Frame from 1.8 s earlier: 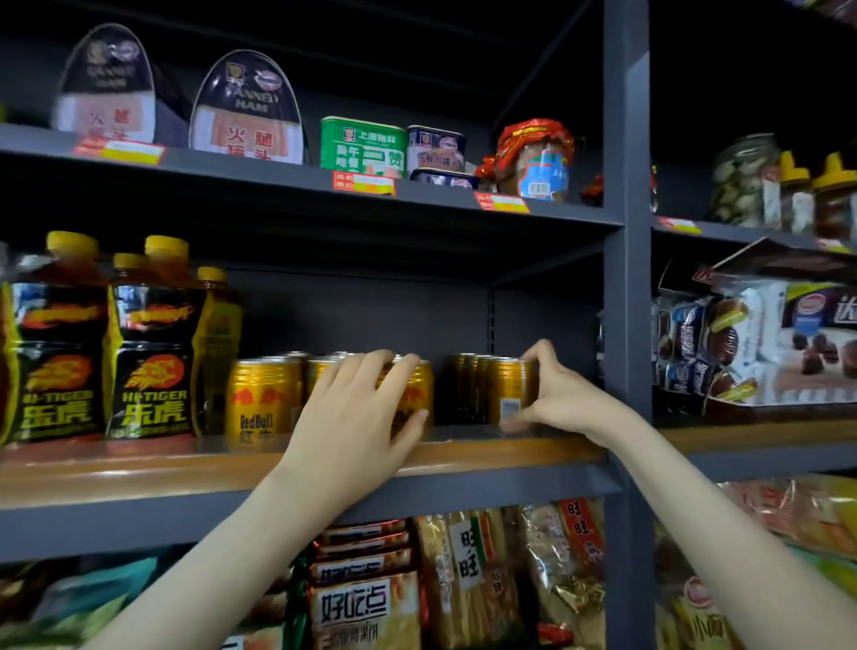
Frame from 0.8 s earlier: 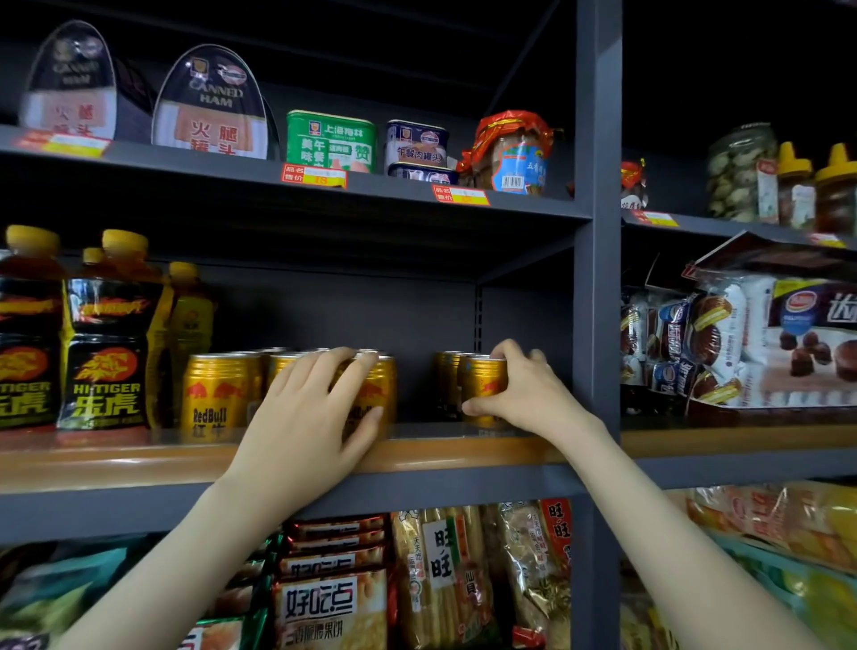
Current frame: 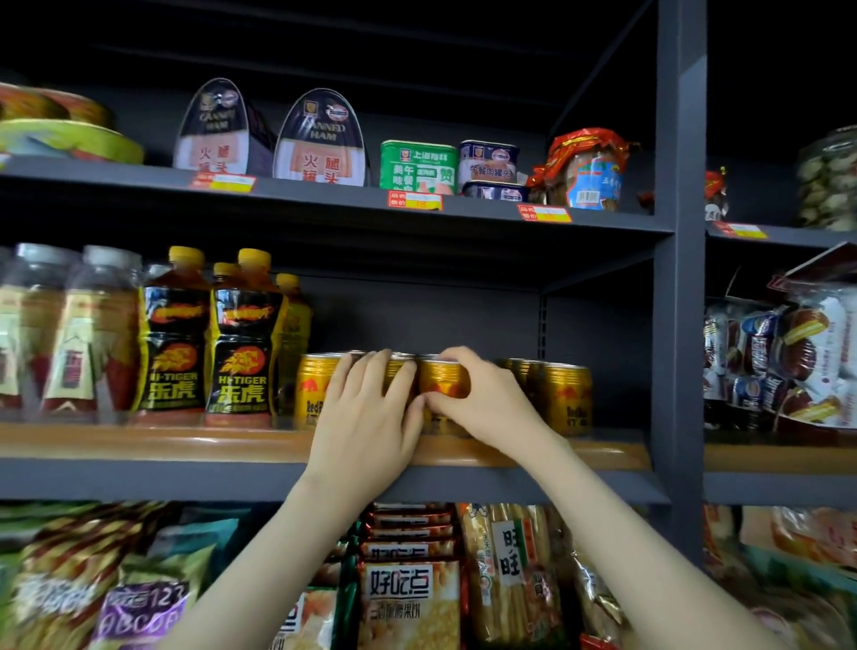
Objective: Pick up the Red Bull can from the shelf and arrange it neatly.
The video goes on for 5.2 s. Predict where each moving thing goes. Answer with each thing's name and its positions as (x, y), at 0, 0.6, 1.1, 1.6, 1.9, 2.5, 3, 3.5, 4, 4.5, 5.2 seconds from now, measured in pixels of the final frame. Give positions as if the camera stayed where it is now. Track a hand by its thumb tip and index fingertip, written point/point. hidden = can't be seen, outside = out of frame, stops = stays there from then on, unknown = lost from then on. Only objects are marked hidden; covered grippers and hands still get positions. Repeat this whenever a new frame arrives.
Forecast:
gold Red Bull can: (443, 389) (488, 642) outside outside outside outside outside outside (506, 638) (524, 557) (491, 380)
left hand: (414, 393)/(400, 371) outside/(477, 555) outside outside outside outside outside outside (513, 617)/(504, 612) (565, 551)/(519, 513) (431, 378)/(416, 334)
right hand: (421, 390)/(434, 349) outside/(487, 561) outside outside outside outside outside outside (513, 588)/(484, 545) outside/(482, 456) (479, 411)/(459, 330)

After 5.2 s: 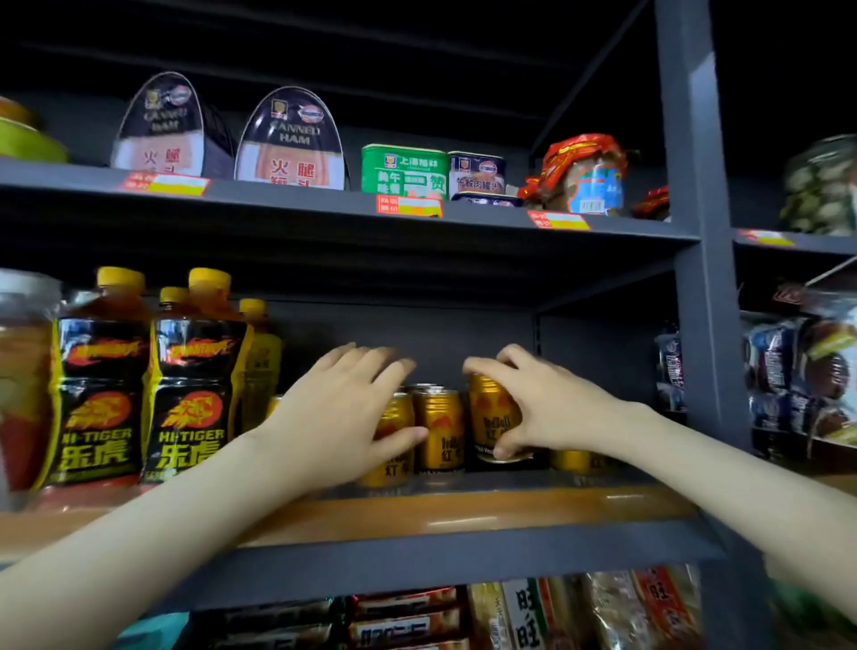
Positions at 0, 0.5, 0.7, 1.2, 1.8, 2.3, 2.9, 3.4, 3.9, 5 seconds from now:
gold Red Bull can: (499, 415) (489, 431) (487, 427) (494, 435) (494, 435) (494, 435) hidden hidden hidden hidden
gold Red Bull can: (441, 429) (441, 429) (441, 429) (439, 430) (506, 353) outside hidden hidden hidden hidden
left hand: (433, 420)/(409, 365) (413, 418)/(384, 384) (425, 456)/(394, 408) (415, 469)/(392, 413) (417, 446)/(399, 404) outside unknown
right hand: (486, 454)/(457, 358) (507, 451)/(468, 388) (507, 442)/(465, 369) (407, 408)/(420, 379) (489, 385)/(486, 275) outside unknown

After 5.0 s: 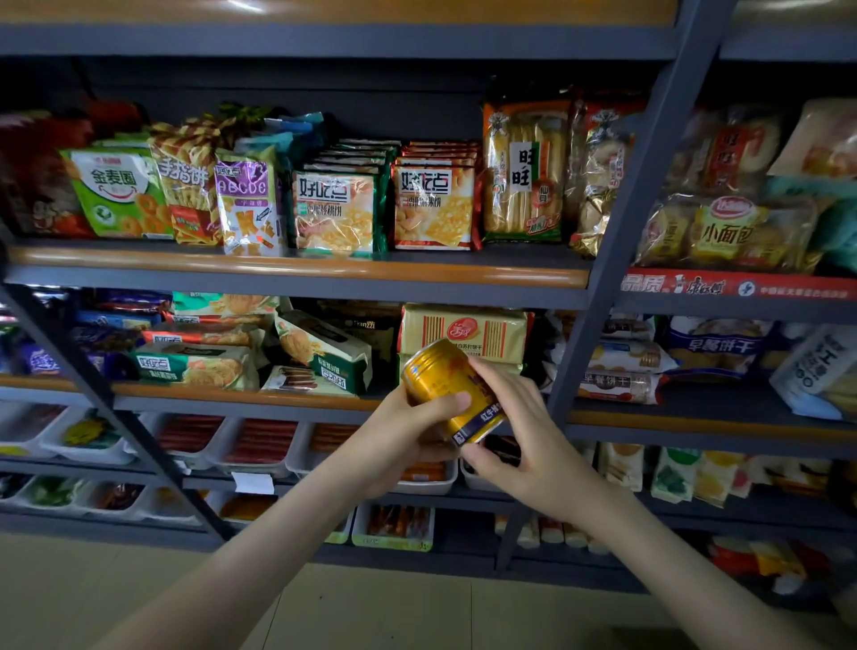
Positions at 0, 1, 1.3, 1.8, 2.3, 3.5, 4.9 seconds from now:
gold Red Bull can: (453, 393) outside outside outside outside hidden hidden
gold Red Bull can: outside outside outside outside outside outside (418, 342)
left hand: (479, 410)/(468, 384) outside outside outside outside outside (427, 349)/(413, 292)
right hand: (456, 443)/(463, 350) outside outside outside outside (472, 14)/outside (399, 369)/(427, 305)

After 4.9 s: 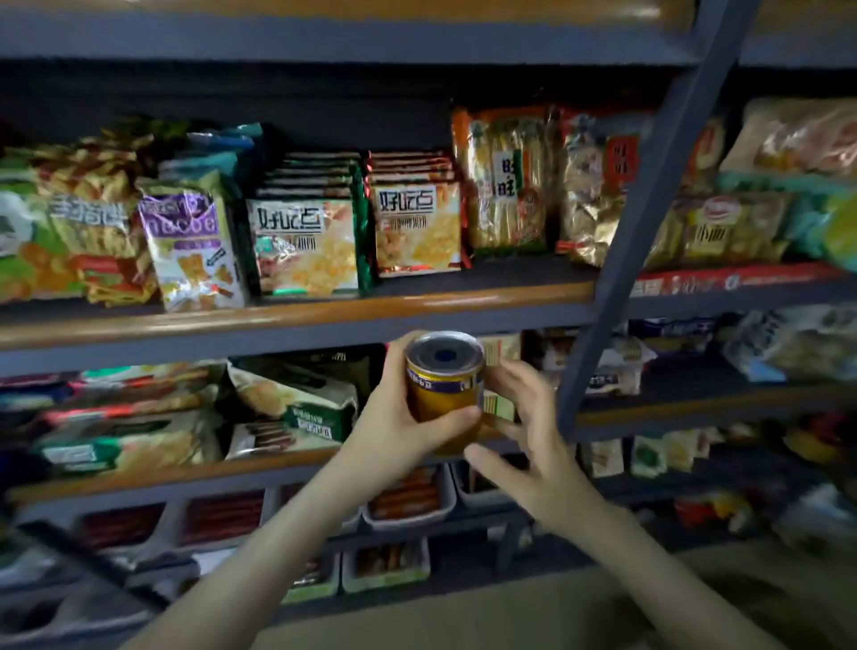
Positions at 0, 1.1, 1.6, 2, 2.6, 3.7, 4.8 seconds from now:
gold Red Bull can: (446, 389) (446, 427) (503, 355) (542, 222) outside outside outside
left hand: (486, 409)/(446, 337) (473, 420)/(434, 375) (530, 348)/(494, 342) (568, 238)/(538, 179) outside outside outside
right hand: (463, 442)/(482, 359) (469, 394)/(453, 387) (513, 390)/(523, 291) (547, 294)/(567, 112) outside outside (445, 13)/outside

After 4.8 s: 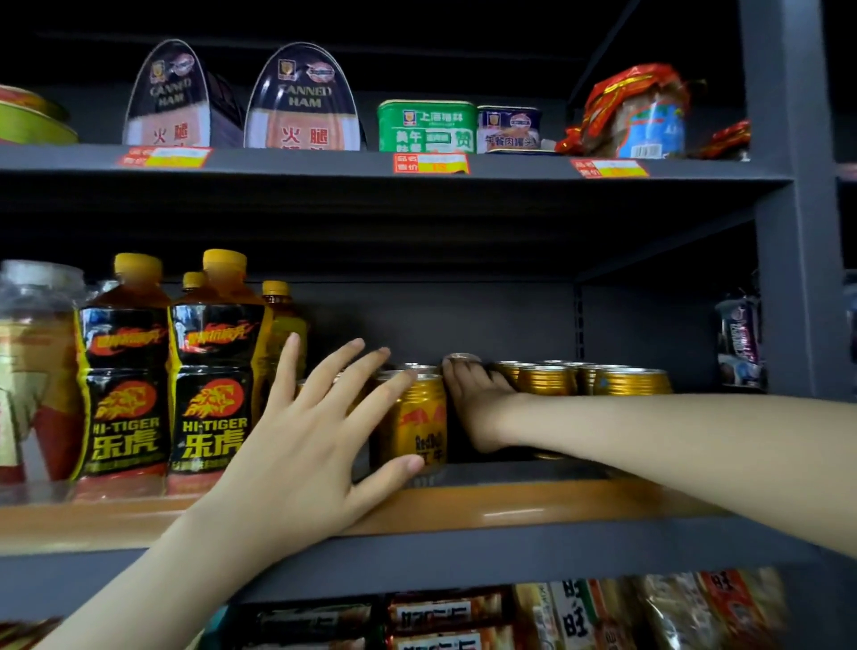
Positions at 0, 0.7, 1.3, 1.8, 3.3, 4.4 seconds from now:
gold Red Bull can: (462, 385) (477, 365) (503, 333) outside outside outside
right hand: (474, 430)/(445, 351) (481, 394)/(437, 342) (513, 397)/(498, 327) unknown

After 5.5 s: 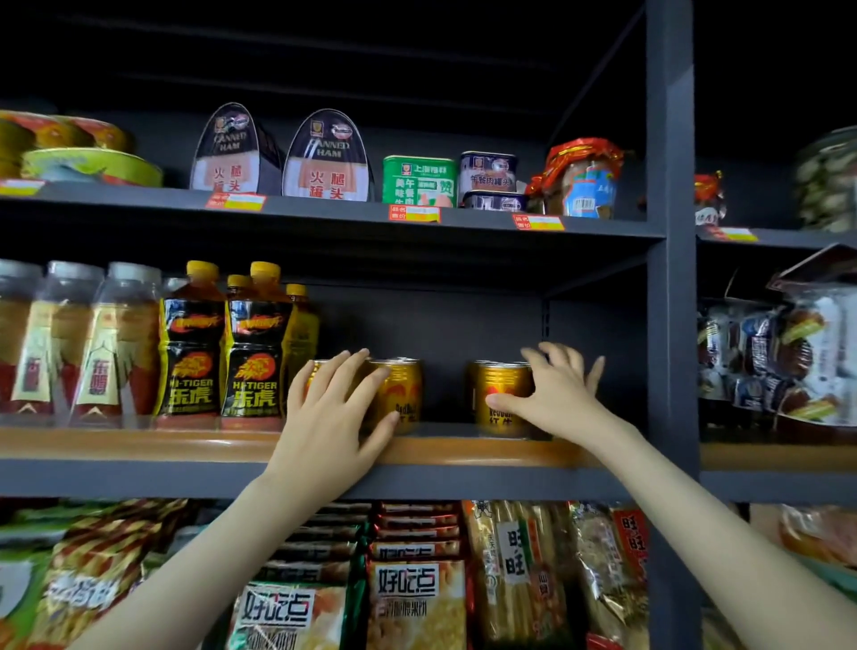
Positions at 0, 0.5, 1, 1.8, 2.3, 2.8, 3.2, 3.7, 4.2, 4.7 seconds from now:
gold Red Bull can: (398, 394) (398, 394) (392, 367) outside outside outside outside outside (463, 634) (466, 366)
left hand: (393, 412)/(380, 380) (368, 415)/(351, 378) (365, 418)/(346, 373) outside outside outside outside outside outside/(429, 607) (345, 407)/(333, 358)
right hand: (485, 392)/(518, 346) (426, 380)/(429, 311) (397, 385)/(361, 337) outside outside outside outside outside outside/(460, 546) (461, 377)/(455, 302)

